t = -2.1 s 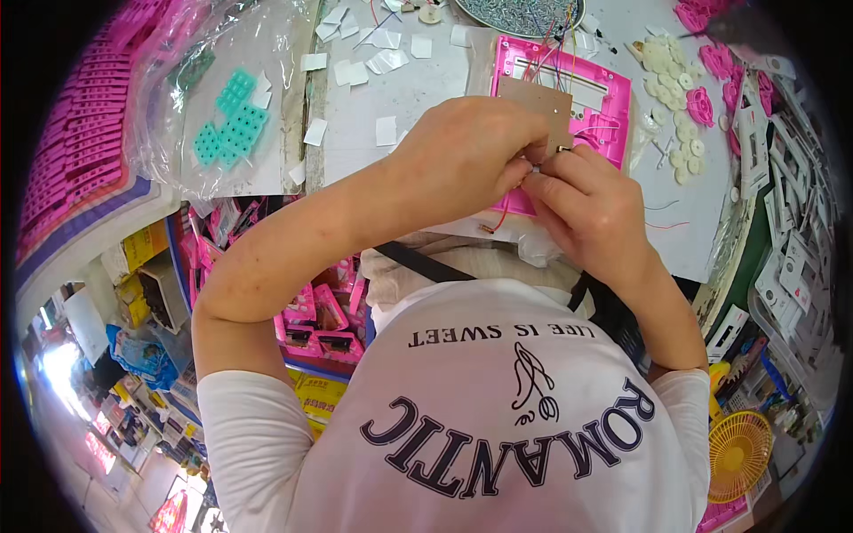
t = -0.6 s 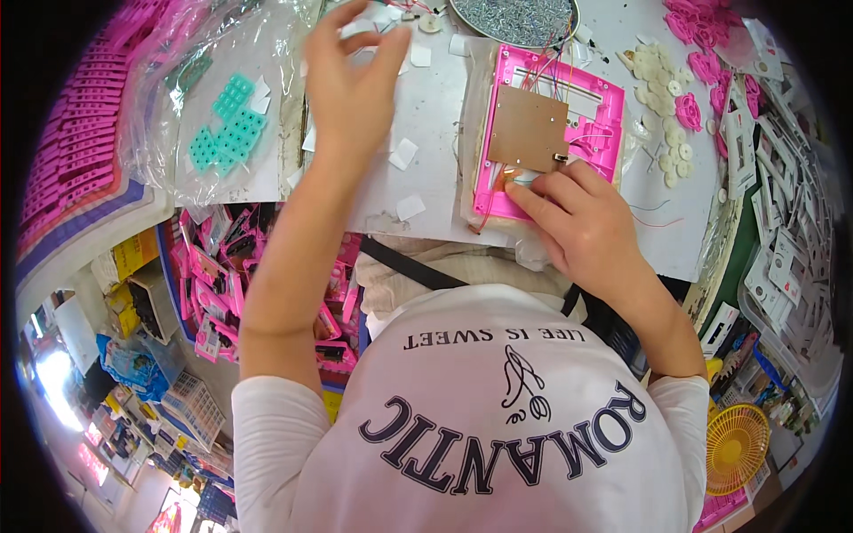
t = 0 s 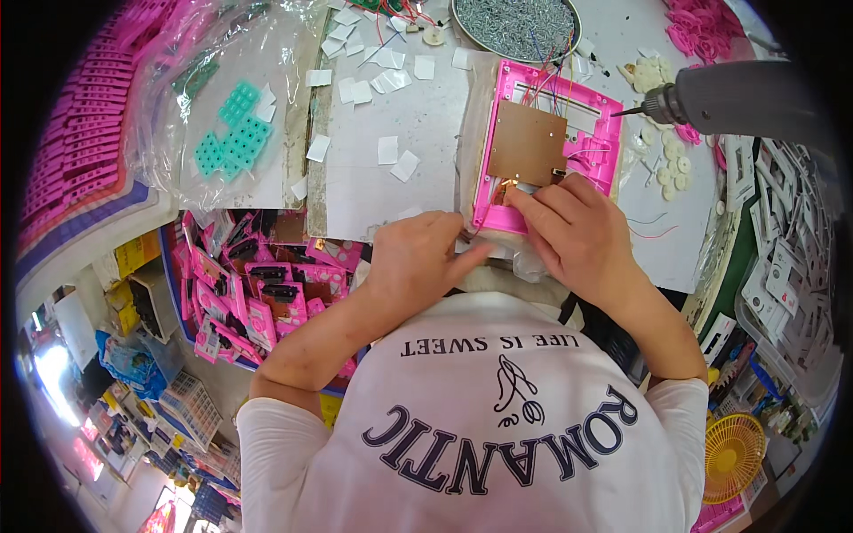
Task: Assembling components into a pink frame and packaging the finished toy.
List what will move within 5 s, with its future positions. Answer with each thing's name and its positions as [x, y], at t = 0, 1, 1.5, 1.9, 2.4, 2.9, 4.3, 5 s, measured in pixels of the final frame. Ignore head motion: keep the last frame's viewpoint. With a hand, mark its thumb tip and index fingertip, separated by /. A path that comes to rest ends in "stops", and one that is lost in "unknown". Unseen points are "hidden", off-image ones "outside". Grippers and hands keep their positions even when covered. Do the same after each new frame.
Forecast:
left hand: [474, 242]/[462, 240] [504, 137]/[515, 170] [537, 153]/[557, 209] [488, 133]/[499, 146] [480, 248]/[504, 197] [479, 239]/[504, 197] [522, 242]/[541, 234] [528, 246]/[550, 234]
right hand: [536, 229]/[513, 190] [510, 256]/[502, 192] [554, 224]/[557, 192] [568, 175]/[578, 158] [572, 245]/[584, 239] [568, 247]/[584, 232] [577, 245]/[581, 231] [576, 246]/[577, 224]

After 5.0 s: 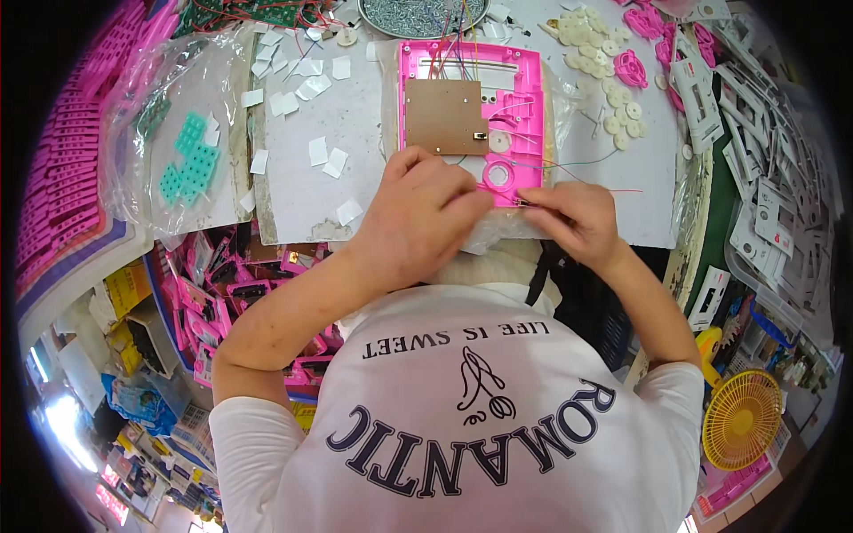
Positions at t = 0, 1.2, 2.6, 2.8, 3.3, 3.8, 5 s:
left hand: [469, 221]/[487, 204] [449, 62]/[430, 46] [448, 43]/[452, 31] [449, 57]/[452, 42] [436, 54]/[432, 46] [457, 49]/[454, 45] [484, 103]/[481, 99]
right hand: [527, 215]/[521, 190] [476, 69]/[491, 70] [492, 33]/[485, 18] [446, 18]/[436, 19] [508, 94]/[516, 89] [509, 136]/[505, 124] [504, 135]/[511, 130]

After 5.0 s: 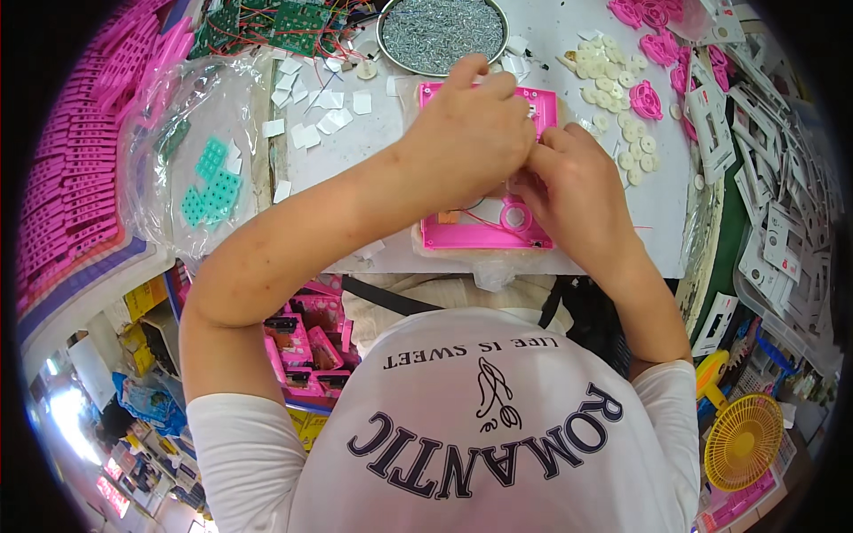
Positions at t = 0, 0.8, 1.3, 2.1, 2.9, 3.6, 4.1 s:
pink frame with brown circuit board and wires: [488, 193] [488, 193] [488, 193] [488, 193] [488, 193] [489, 162] [496, 153]
left hand: [503, 140]/[501, 136] [496, 127]/[492, 120] [498, 117]/[493, 111] [443, 144]/[463, 127] [417, 103]/[405, 58] [489, 122]/[483, 114] [486, 150]/[490, 139]
right hand: [522, 175]/[529, 170] [523, 149]/[519, 134] [523, 174]/[513, 140] [527, 182]/[518, 153] [479, 109]/[479, 94] [524, 143]/[517, 104] [585, 30]/outside

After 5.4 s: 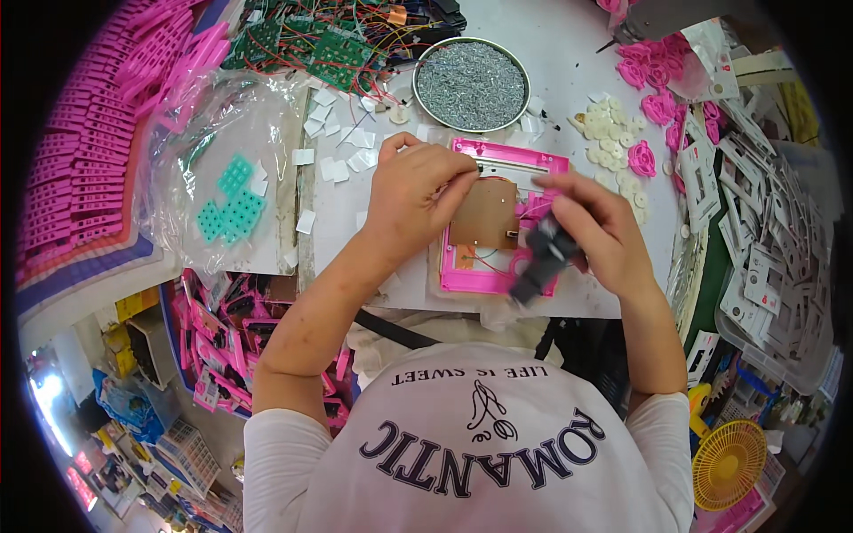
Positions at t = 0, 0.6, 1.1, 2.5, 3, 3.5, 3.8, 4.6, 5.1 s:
black plastic housing: [544, 257] [506, 209] [503, 211] [498, 217] [499, 221] [496, 221] [494, 215] [529, 210] [529, 210]
gray electric screwdriver: [680, 16] [680, 16] [680, 16] [680, 16] [680, 16] [680, 16] [680, 16] [687, 153] [689, 258]
left hand: [470, 176]/[468, 170] [476, 183]/[482, 174] [476, 189]/[475, 184] [472, 206]/[484, 193] [481, 211]/[477, 205] [489, 200]/[477, 196] [479, 91]/[467, 89] [500, 198]/[493, 194] [487, 247]/[501, 233]
right hand: [542, 212]/[529, 188] [534, 240]/[524, 189] [536, 241]/[523, 193] [537, 246]/[516, 199] [538, 238]/[505, 206] [536, 238]/[506, 204] [537, 245]/[514, 189] [694, 153]/[655, 75] [690, 358]/[707, 259]

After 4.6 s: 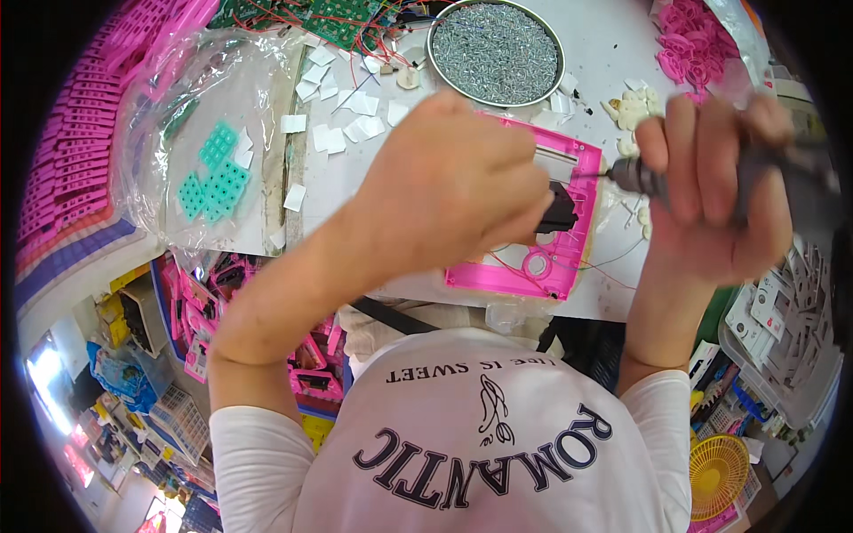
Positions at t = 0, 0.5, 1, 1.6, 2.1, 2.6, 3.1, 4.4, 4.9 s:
black plastic housing: [556, 209] [556, 209] [518, 207] [515, 210] [522, 208] [543, 153] [529, 142] [545, 145] [545, 145]
gray electric screwdriver: [746, 184] [731, 309] [725, 303] [706, 286] [716, 180] hidden hidden [779, 184] [780, 264]
left hand: [523, 191]/[515, 186] [501, 246]/[520, 234] [511, 246]/[507, 194] [500, 242]/[494, 199] [501, 237]/[496, 191] [508, 219]/[497, 140] [502, 213]/[504, 144] [544, 209]/[551, 196] [562, 220]/[554, 205]
right hand: [772, 204]/[760, 107] [720, 450]/[769, 355] [693, 410]/[730, 309] [601, 318]/[617, 215] [526, 279]/[558, 71] [571, 125]/[581, 140] [563, 176]/[555, 128] unknown

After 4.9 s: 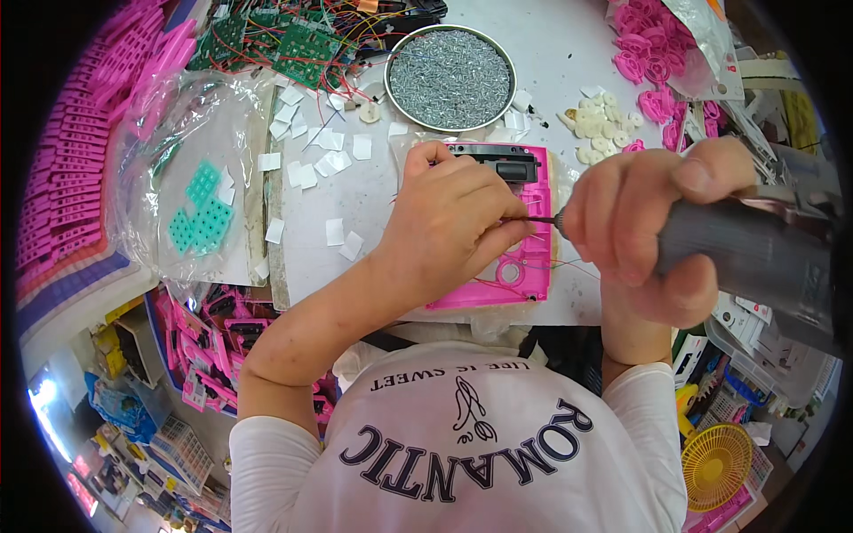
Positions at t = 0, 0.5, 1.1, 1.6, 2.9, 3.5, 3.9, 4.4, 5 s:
pink frame with brown circuit board and wires: [504, 240] [489, 231] [487, 232] [248, 344] hidden hidden hidden hidden hidden
black plastic housing: [504, 164] [511, 166] [508, 165] [204, 338] hidden hidden hidden hidden hidden
gray electric screwdriver: [726, 251] [714, 137] [683, 68] [718, 31] stops
small pink plastic ornament: [633, 147] [633, 147] [633, 147] [621, 165] [525, 237] [508, 238] stops
empty pink plastic frame: hidden hidden hidden hidden hidden hidden [119, 53] [132, 66] [459, 274]
left hand: [520, 234]/[511, 221] [498, 185]/[504, 157] [496, 187]/[503, 156] [213, 351]/[197, 334] [378, 342]/[374, 322] [478, 312]/[497, 263] [156, 35]/[133, 44] [109, 74]/[123, 63] [435, 300]/[375, 183]
right hand: [704, 297]/[691, 128] [622, 116]/[619, 76] [568, 103]/[551, 31] [636, 172]/[640, 171] [545, 229]/[542, 215] [527, 237]/[524, 221] [559, 247]/[561, 238] [560, 268]/[564, 256] [497, 340]/[464, 294]

